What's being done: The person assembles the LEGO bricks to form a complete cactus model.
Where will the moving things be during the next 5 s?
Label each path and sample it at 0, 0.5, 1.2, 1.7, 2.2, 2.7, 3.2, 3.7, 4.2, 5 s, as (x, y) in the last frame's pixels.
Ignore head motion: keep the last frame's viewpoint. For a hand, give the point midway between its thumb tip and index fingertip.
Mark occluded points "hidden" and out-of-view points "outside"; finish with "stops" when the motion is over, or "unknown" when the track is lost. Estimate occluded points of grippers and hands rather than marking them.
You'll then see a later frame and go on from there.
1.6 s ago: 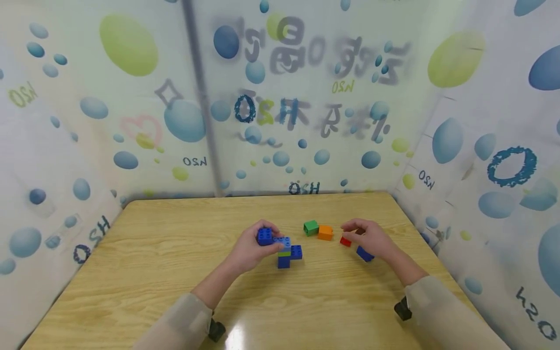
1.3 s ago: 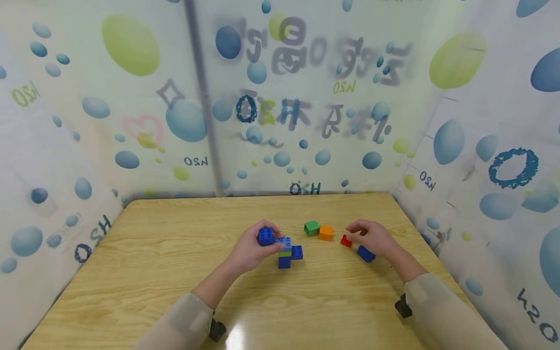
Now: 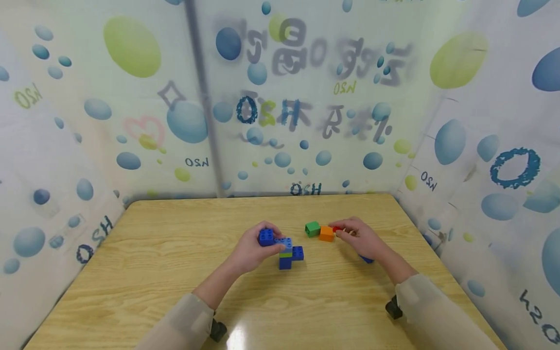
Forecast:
red LEGO brick: (336, 229) (321, 237) (305, 246) stops
right hand: (329, 229) (319, 240) (298, 246) (296, 248) (295, 249) (295, 250) (295, 251) (294, 251) (299, 249) (347, 236)

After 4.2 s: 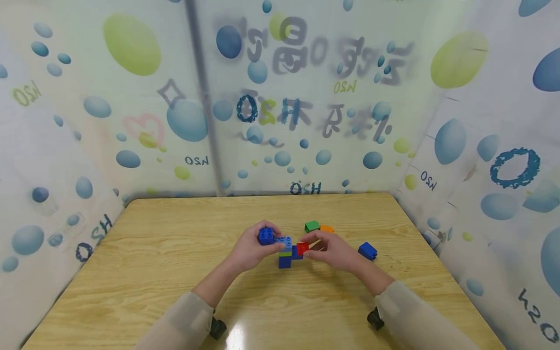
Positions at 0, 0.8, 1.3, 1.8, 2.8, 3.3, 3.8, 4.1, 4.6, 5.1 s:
dark blue LEGO brick: (367, 251) (367, 251) (367, 252) (368, 251) (348, 243) (328, 242) (315, 242) (312, 242) stops
right hand: (299, 248) (347, 235) (362, 246) (363, 253) (340, 242) (324, 240) (309, 240) (306, 241) (302, 241) (301, 239)

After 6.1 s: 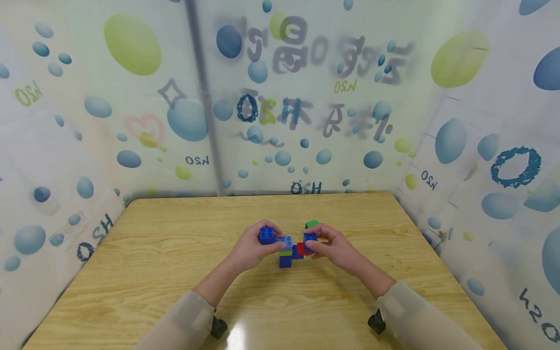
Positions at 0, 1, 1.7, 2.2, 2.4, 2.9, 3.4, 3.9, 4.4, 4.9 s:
orange LEGO brick: (326, 231) (326, 231) (326, 231) (326, 231) (327, 231) (327, 232) (334, 226) (327, 218) (310, 220) (296, 229)
left hand: (278, 238) (278, 238) (278, 237) (278, 237) (279, 237) (278, 237) (278, 236) (276, 233) (268, 228) (268, 229)
right hand: (301, 238) (322, 239) (332, 234) (328, 231) (325, 231) (324, 233) (331, 225) (322, 217) (306, 217) (290, 227)

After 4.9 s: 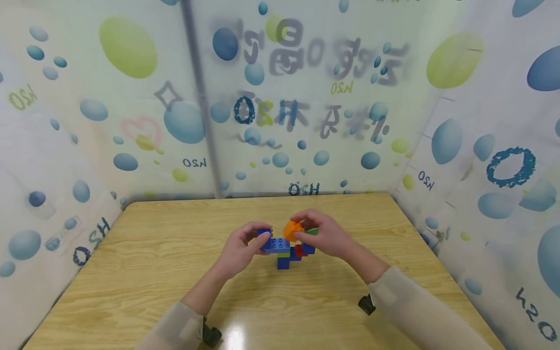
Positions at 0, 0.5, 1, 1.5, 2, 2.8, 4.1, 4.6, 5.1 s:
orange LEGO brick: (293, 230) (286, 235) stops
right hand: (288, 228) (279, 234) (276, 232) (276, 233) (276, 233) (276, 233) (302, 229) (318, 231) (318, 228)

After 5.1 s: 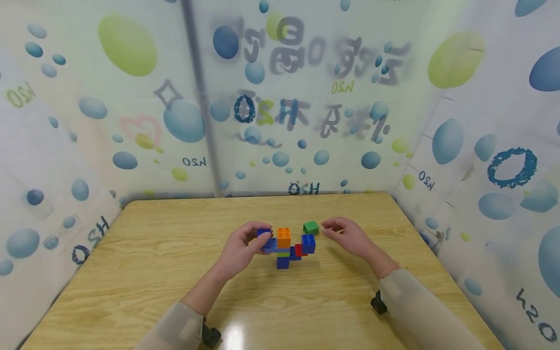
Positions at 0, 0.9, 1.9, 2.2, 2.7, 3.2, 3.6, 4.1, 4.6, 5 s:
green LEGO brick: (311, 227) (312, 228) (318, 219) (312, 217) (297, 220) (286, 226) stops
right hand: (318, 228) (308, 228) (313, 216) (308, 214) (291, 217) (279, 223) stops

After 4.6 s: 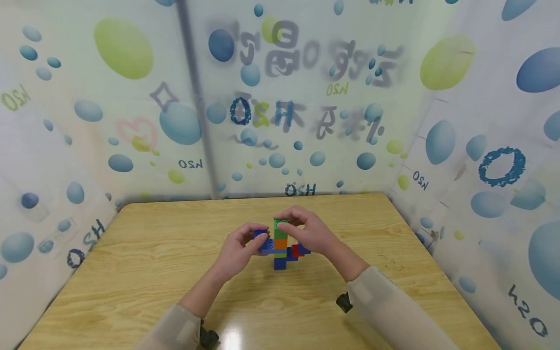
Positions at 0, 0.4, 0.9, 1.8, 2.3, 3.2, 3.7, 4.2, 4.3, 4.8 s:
dark blue LEGO brick: (304, 250) (304, 250) (304, 250) (304, 250) (304, 250) (304, 243) (305, 238) (303, 231) stops
orange LEGO brick: (280, 244) (280, 244) (280, 244) (280, 244) (280, 244) (281, 243) (281, 237) (280, 226) stops
green LEGO brick: (280, 229) (280, 229) (280, 229) (281, 228) (281, 228) (281, 228) (281, 221) (280, 211) stops
left hand: (263, 232) (263, 232) (263, 233) (263, 232) (258, 231) (251, 242) (254, 237) (257, 230) stops
right hand: (273, 223) (273, 223) (272, 223) (273, 221) (290, 221) (303, 242) (301, 242) (297, 235) stops

